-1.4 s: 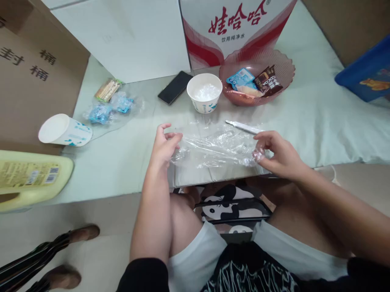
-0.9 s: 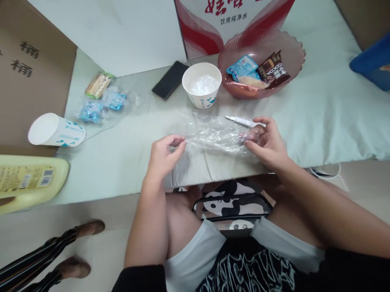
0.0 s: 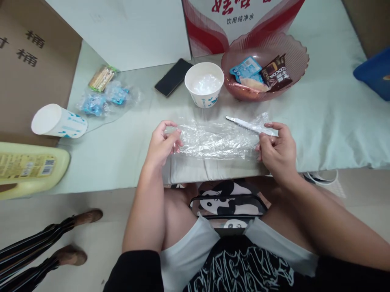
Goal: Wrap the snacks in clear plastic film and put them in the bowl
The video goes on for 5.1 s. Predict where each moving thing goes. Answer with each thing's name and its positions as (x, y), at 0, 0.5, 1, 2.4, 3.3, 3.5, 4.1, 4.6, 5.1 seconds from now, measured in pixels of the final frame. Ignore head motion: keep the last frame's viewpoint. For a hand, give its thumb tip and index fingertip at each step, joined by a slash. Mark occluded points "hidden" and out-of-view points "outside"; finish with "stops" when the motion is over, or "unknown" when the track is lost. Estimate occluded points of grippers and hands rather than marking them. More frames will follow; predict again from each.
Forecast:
clear plastic film sheet: (216, 140) (215, 142) (215, 161) (238, 152) (237, 139) (243, 140) (241, 139) (229, 138) (238, 147)
left hand: (182, 132)/(176, 128) (181, 130)/(173, 124) (193, 136)/(195, 117) (218, 127)/(218, 134) (232, 136)/(227, 137) (230, 141)/(227, 130) (221, 135)/(208, 125) (236, 146)/(229, 145) (240, 145)/(234, 140)
right hand: (258, 134)/(262, 127) (252, 142)/(259, 125) (241, 176)/(231, 152) (257, 138)/(256, 143) (244, 141)/(245, 142) (257, 142)/(251, 133) (254, 144)/(258, 129) (239, 155)/(232, 160) (240, 144)/(245, 144)

